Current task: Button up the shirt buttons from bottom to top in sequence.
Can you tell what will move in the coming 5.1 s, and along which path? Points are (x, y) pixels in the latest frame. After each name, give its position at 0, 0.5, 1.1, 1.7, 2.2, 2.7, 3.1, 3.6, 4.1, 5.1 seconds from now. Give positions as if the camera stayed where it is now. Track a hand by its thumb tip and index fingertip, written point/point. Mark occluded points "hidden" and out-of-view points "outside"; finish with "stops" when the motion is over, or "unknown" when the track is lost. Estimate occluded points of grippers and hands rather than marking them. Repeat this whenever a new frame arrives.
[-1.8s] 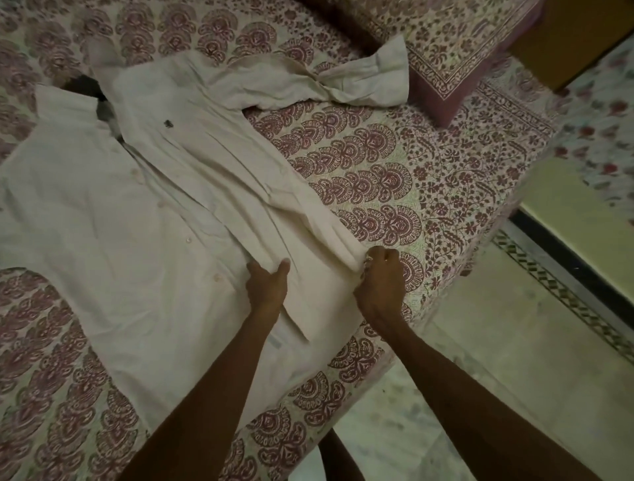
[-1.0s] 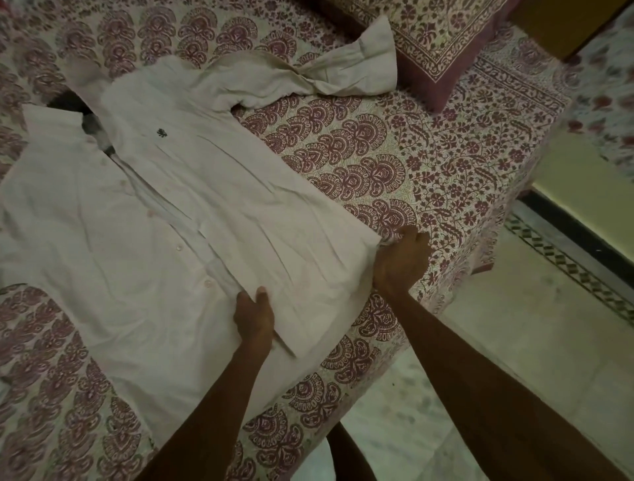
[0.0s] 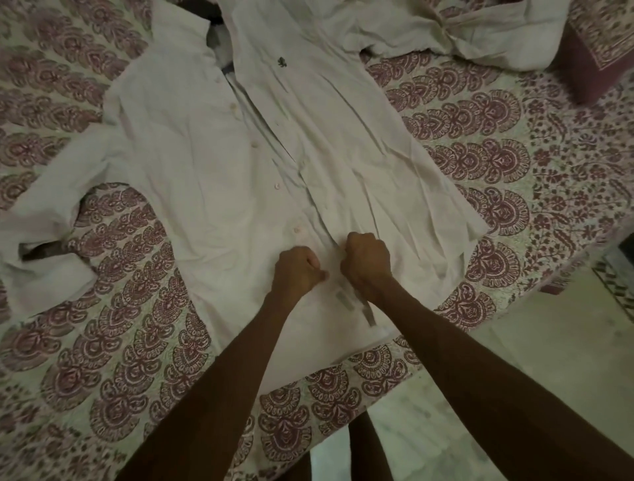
left hand: (328, 274)/(318, 269) (327, 269)/(326, 270) (336, 264)/(336, 259) (338, 264)/(336, 259) (335, 257)/(331, 260) (333, 260)/(330, 255) (342, 259)/(325, 245) (299, 223)/(301, 222) (304, 218)/(304, 217) (307, 217)/(309, 214)
right hand: (356, 259)/(353, 258) (347, 257)/(352, 263) (348, 259)/(350, 261) (354, 267)/(347, 263) (332, 262)/(338, 265) (337, 260)/(340, 264) (339, 257)/(349, 263) (314, 219)/(325, 213) (318, 214)/(320, 216) (315, 218)/(314, 214)

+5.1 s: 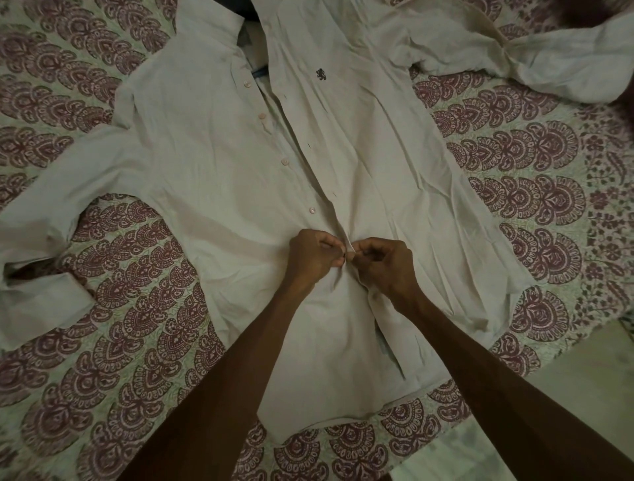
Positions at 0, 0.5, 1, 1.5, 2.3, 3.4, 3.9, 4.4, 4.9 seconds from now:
left hand: (341, 251)/(344, 249) (348, 240)/(342, 248) (336, 247)/(334, 247) (339, 256)/(324, 237) (315, 204)/(314, 200) (319, 207)/(320, 203) (320, 208)/(320, 203) (323, 197)/(318, 202) (311, 201)/(304, 189)
right hand: (351, 254)/(350, 249) (349, 255)/(347, 252) (342, 256)/(345, 253) (350, 259)/(347, 262) (338, 199)/(337, 207) (329, 204)/(328, 207) (329, 205)/(325, 204) (318, 203)/(323, 207) (318, 206)/(320, 209)

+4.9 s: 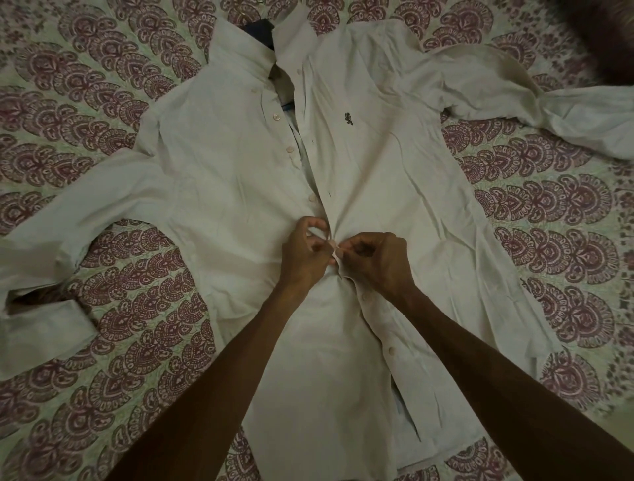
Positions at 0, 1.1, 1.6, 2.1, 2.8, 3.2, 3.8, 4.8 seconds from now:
cream long-sleeved button-up shirt: (335, 240) (336, 231) (333, 228) (331, 226) (328, 229) (328, 229) (330, 229) (326, 234)
left hand: (332, 242)/(325, 228) (317, 194)/(316, 197) (310, 193)/(307, 193) (307, 195)/(309, 193) (312, 197)/(308, 191) (312, 198)/(308, 187) (311, 196)/(310, 188) (310, 195)/(300, 189)
right hand: (339, 249)/(341, 251) (343, 177)/(337, 182) (324, 189)/(326, 189) (323, 189)/(326, 189) (317, 192)/(320, 194) (320, 198)/(322, 194) (327, 195)/(322, 200) (307, 198)/(313, 198)

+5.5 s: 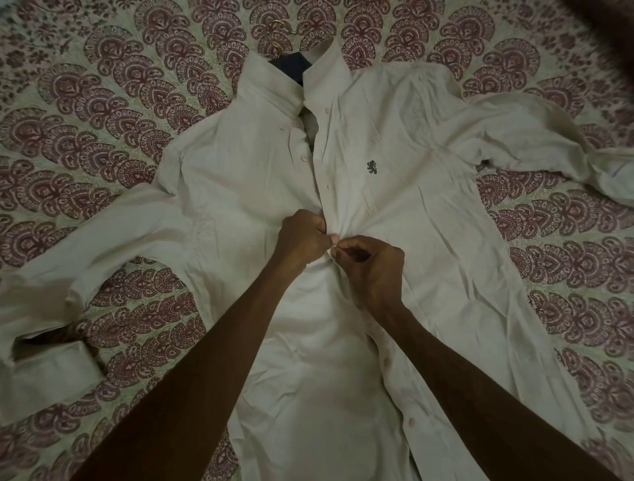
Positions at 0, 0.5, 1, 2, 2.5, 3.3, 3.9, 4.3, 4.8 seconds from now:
cream long-sleeved button-up shirt: (347, 286) (345, 285) (351, 287) (350, 279) (348, 277) (346, 271) stops
left hand: (341, 238)/(328, 240) (333, 231)/(326, 228) (338, 238)/(330, 222) (315, 184)/(313, 186) (322, 183)/(322, 180) (323, 185)/(324, 182) (316, 180)/(314, 176) (317, 186)/(306, 173) (323, 179)/(306, 165)
right hand: (331, 247)/(337, 252) (335, 245)/(338, 243) (350, 244)/(350, 252) (338, 174)/(342, 178) (332, 179)/(333, 184) (339, 187)/(334, 187) (315, 185)/(320, 186) (327, 184)/(326, 186) (330, 184)/(331, 186)

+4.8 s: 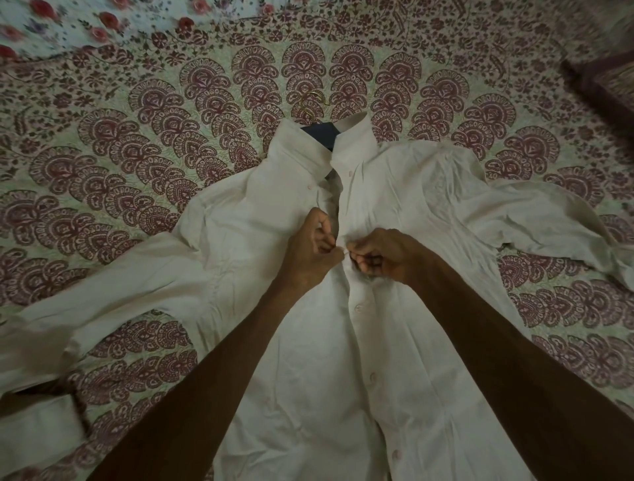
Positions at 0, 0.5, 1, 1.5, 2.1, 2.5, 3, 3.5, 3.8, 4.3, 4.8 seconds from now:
cream long-sleeved button-up shirt: (359, 347) (359, 347) (359, 345) (358, 338) (359, 329) stops
left hand: (343, 249)/(329, 235) (344, 245)/(327, 232) (345, 251)/(327, 231) (302, 208)/(315, 204) (333, 231)/(328, 225) (332, 209)/(332, 209) (336, 210)/(336, 207) (336, 209)/(338, 206) (334, 210)/(337, 207) (336, 205)/(333, 212) (336, 206)/(330, 200)
right hand: (350, 253)/(351, 256) (352, 250)/(350, 250) (352, 252)/(352, 255) (333, 196)/(347, 198) (349, 221)/(353, 216) (349, 217)/(350, 217) (339, 210)/(345, 202) (347, 213)/(353, 211) (348, 211)/(348, 206) (339, 207)/(346, 197) (336, 210)/(360, 190)

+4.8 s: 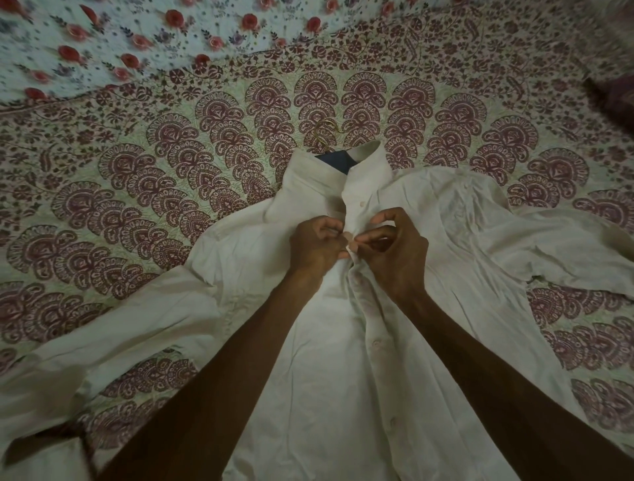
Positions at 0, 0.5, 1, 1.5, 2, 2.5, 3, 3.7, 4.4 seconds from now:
cream long-sleeved button-up shirt: (376, 369) (373, 368) (371, 354) (373, 350) stops
left hand: (350, 237)/(344, 230) (352, 240)/(338, 220) (343, 235)/(340, 222) (338, 211)/(331, 197) (342, 222)/(331, 217) (343, 204)/(339, 199) (341, 204)/(344, 202) (345, 195)/(347, 199) (351, 201)/(350, 204)
right hand: (350, 242)/(375, 221) (360, 253)/(358, 243) (370, 224)/(371, 226) (365, 192)/(361, 199) (371, 199)/(372, 204) (363, 214)/(366, 210) (357, 200)/(362, 188) (351, 204)/(371, 190) (353, 209)/(367, 201)

